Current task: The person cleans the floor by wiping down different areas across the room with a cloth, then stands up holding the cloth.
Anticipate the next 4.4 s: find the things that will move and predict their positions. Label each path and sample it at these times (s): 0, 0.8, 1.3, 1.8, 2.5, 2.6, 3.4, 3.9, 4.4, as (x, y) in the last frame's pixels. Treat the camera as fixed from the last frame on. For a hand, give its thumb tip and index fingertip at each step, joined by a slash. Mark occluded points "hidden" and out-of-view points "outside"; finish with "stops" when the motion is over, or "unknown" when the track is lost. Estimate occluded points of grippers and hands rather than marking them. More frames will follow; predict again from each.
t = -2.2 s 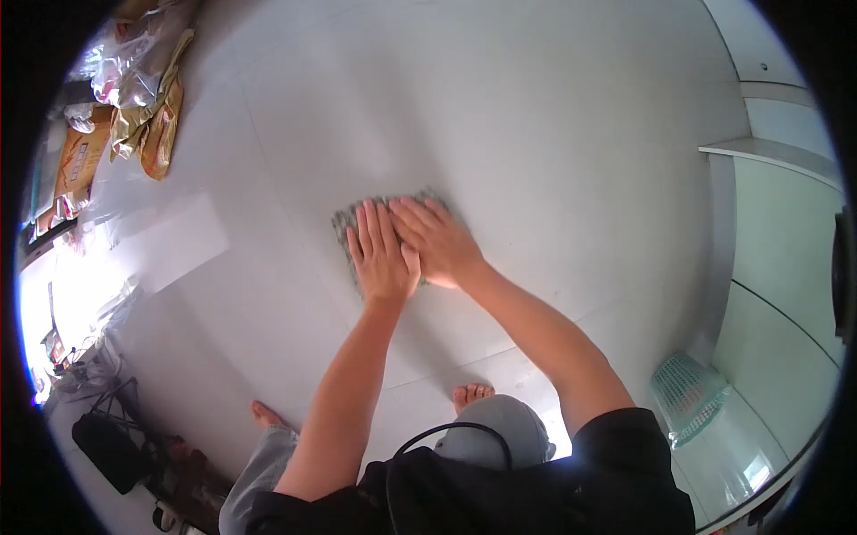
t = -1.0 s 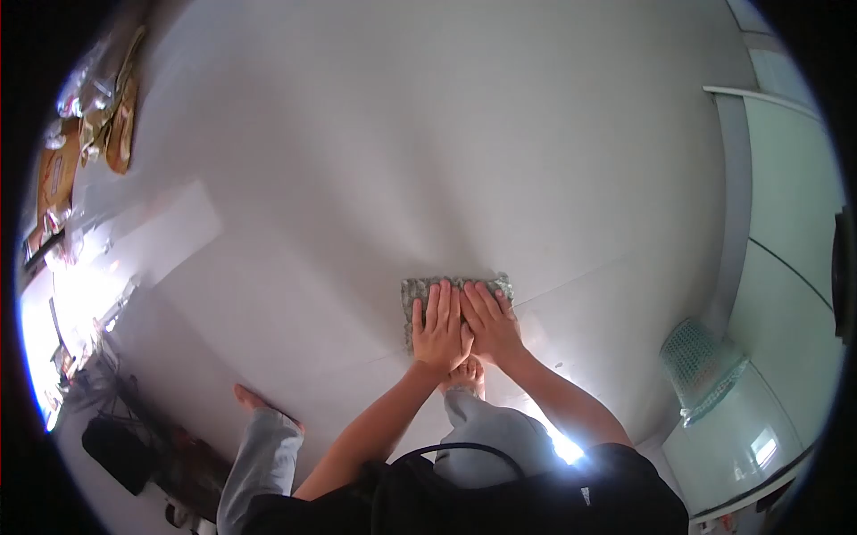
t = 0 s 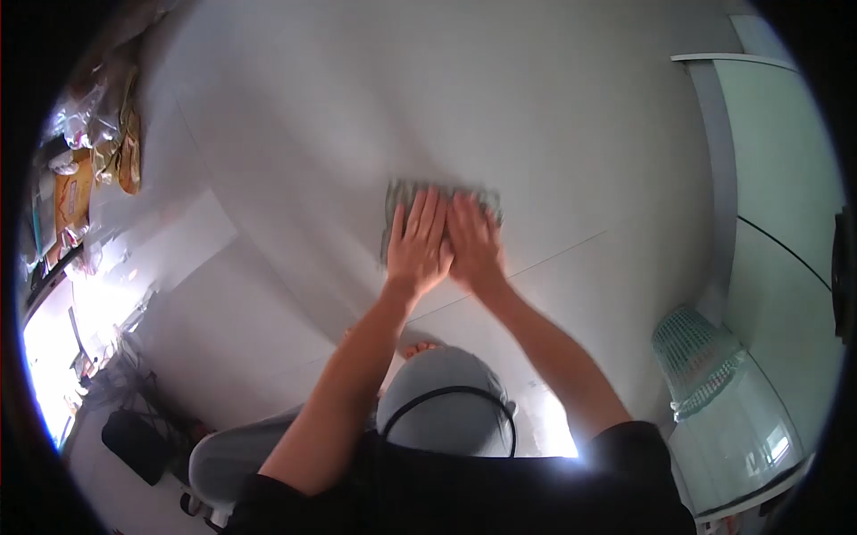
green striped cleaning cloth: (443, 225) (407, 134) (403, 109) (499, 160) (544, 196) (530, 161) (534, 129) (563, 255) (584, 121)
left hand: (448, 239)/(439, 200) (414, 133)/(401, 93) (409, 111)/(385, 79) (507, 157)/(487, 120) (547, 206)/(536, 168) (531, 168)/(518, 130) (549, 138)/(521, 97) (570, 270)/(556, 230) (590, 122)/(576, 90)
right hand: (442, 243)/(449, 206) (415, 139)/(411, 103) (411, 110)/(398, 77) (507, 159)/(502, 122) (542, 208)/(549, 170) (529, 171)/(534, 131) (537, 136)/(534, 98) (564, 269)/(570, 232) (584, 128)/(591, 93)

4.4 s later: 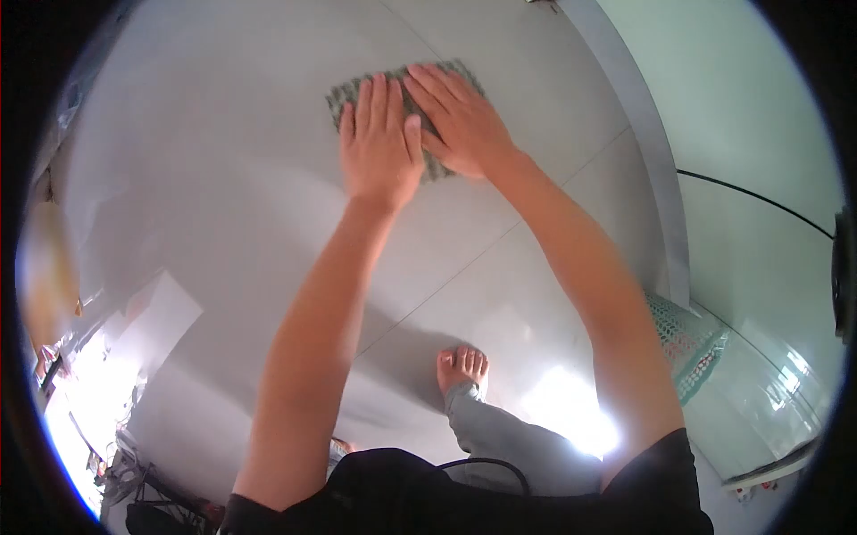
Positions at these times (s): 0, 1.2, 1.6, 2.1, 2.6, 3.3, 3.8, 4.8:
green striped cleaning cloth: (412, 119) (542, 298) (560, 112) (340, 62) (293, 369) (286, 399) (224, 435) (187, 465)
left hand: (417, 118)/(393, 84) (532, 311)/(548, 282) (553, 113)/(564, 84) (328, 72)/(319, 42) (309, 375)/(283, 382) (297, 406)/(269, 405) (227, 435)/(215, 437) (187, 465)/(186, 470)
right hand: (415, 128)/(411, 79) (532, 312)/(558, 285) (561, 118)/(577, 86) (336, 68)/(337, 25) (297, 381)/(268, 374) (296, 390)/(264, 391) (226, 432)/(210, 435) (183, 466)/(179, 466)

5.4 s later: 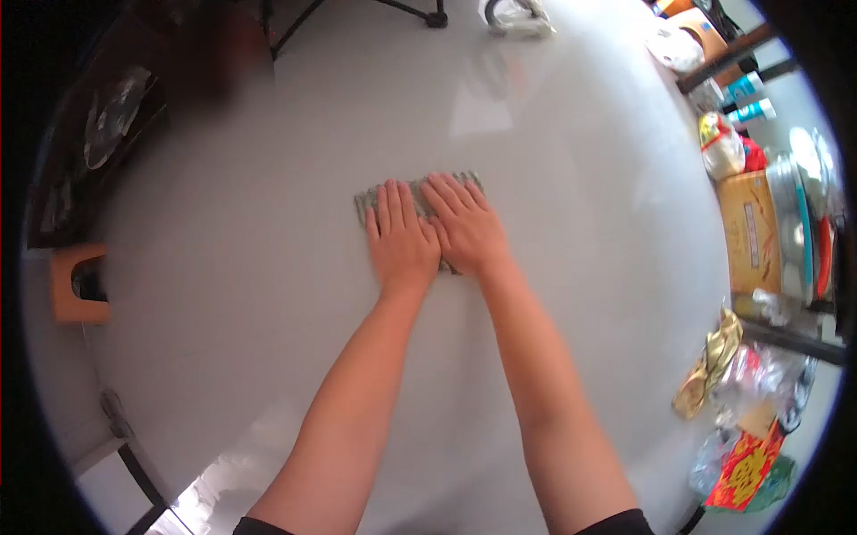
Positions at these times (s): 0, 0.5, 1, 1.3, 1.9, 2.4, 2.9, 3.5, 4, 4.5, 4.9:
green striped cleaning cloth: (424, 223) (425, 184) (421, 170) (425, 140) (422, 88) (421, 69) (341, 89) (309, 119) (333, 298) (331, 309) (355, 368)
left hand: (420, 219)/(399, 185) (423, 191)/(398, 163) (424, 178)/(397, 150) (423, 145)/(403, 117) (420, 83)/(404, 62) (421, 65)/(403, 47) (332, 88)/(322, 70) (300, 124)/(286, 98) (332, 310)/(320, 275) (328, 317)/(314, 282) (351, 378)/(332, 348)
right hand: (432, 217)/(429, 184) (429, 184)/(424, 154) (428, 169)/(420, 139) (433, 136)/(425, 110) (430, 83)/(426, 60) (426, 64)/(425, 45) (341, 86)/(349, 60) (313, 121)/(319, 92) unknown

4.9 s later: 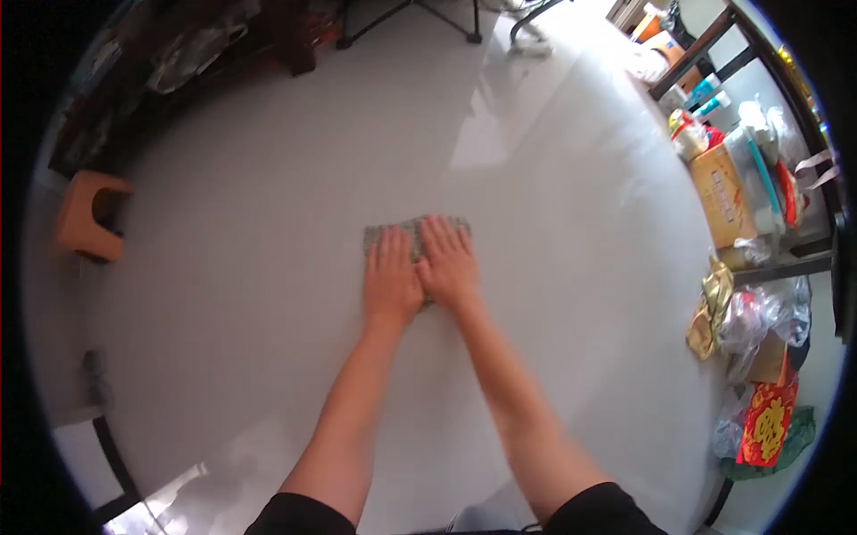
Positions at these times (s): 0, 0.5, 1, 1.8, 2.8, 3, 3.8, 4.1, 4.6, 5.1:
green striped cleaning cloth: (418, 258) (437, 388) (438, 277) (438, 160) (453, 162) (428, 317) (444, 476) (473, 524) (465, 512) (462, 506)
left hand: (412, 269)/(399, 237) (436, 397)/(420, 365) (439, 284)/(419, 253) (436, 162)/(414, 145) (457, 172)/(446, 149) (429, 317)/(415, 286) (432, 479)/(438, 451) (469, 532)/(489, 516) (453, 514)/(475, 500) (451, 508)/(473, 486)
right hand: (423, 260)/(428, 225) (444, 392)/(447, 357) (448, 278)/(450, 244) (443, 156)/(440, 133) (461, 174)/(469, 155) (436, 326)/(445, 294) (441, 486)/(459, 465) (462, 529)/(482, 518) (452, 514)/(480, 505) (455, 517)/(477, 504)

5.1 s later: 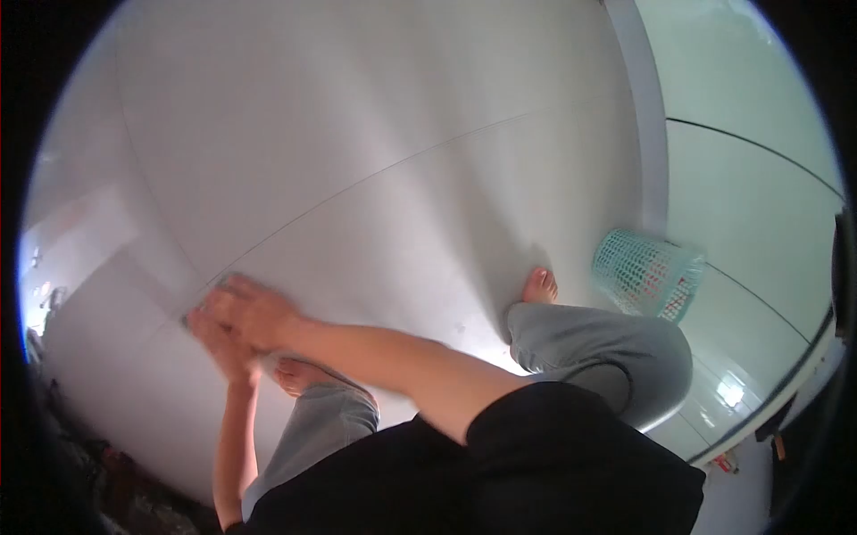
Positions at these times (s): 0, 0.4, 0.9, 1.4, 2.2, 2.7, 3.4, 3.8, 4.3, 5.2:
green striped cleaning cloth: (230, 313) (540, 182) (441, 166) (218, 308) (597, 106) (588, 92) (600, 132) (605, 136) (601, 132) (546, 95)
left hand: (244, 319)/(209, 300) (535, 183)/(554, 156) (437, 171)/(438, 129) (230, 318)/(193, 305) (598, 108)/(595, 81) (583, 88)/(583, 63) (589, 136)/(590, 108) unknown
right hand: (232, 338)/(209, 311) (536, 184)/(562, 168) (441, 171)/(471, 140) (227, 325)/(203, 295) (598, 106)/(610, 85) (589, 82)/(599, 74) (606, 125)/(612, 108) (606, 126)/(612, 109) (605, 125)/(613, 108) (544, 83)/(547, 60)

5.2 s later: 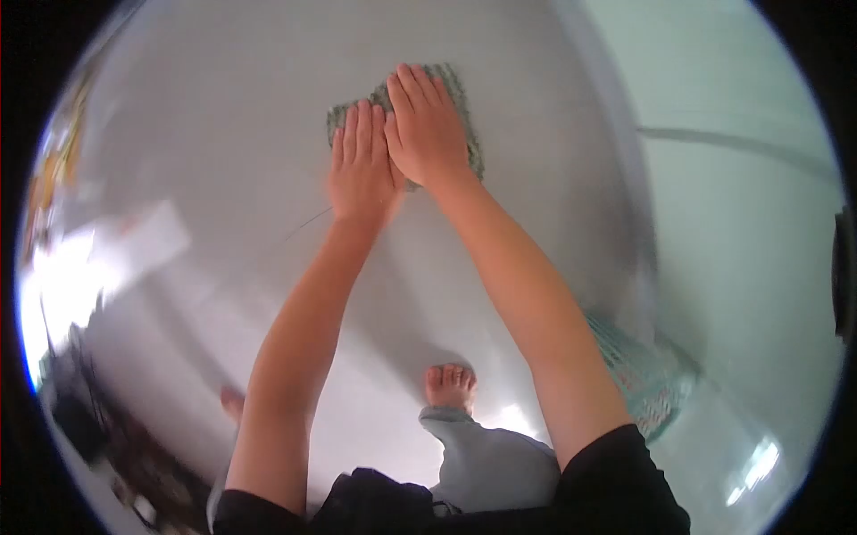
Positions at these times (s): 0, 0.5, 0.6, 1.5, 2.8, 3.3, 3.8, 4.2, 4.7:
green striped cleaning cloth: (406, 128) (280, 330) (275, 345) (177, 397) (154, 410) (146, 409) (143, 410) stops
left hand: (395, 147)/(377, 108) (303, 335)/(272, 349) (299, 353)/(269, 363) (180, 399)/(171, 400) (155, 412)/(158, 418) (148, 410)/(152, 417) (147, 411)/(149, 415) (144, 415)/(145, 420) (140, 418)/(141, 423)
right hand: (389, 114)/(395, 79) (275, 346)/(253, 339) (273, 360)/(252, 356) (174, 396)/(162, 392) (151, 412)/(147, 412) (145, 408)/(143, 409) (143, 412)/(143, 413) (140, 416)/(139, 417) (137, 415)/(135, 417)

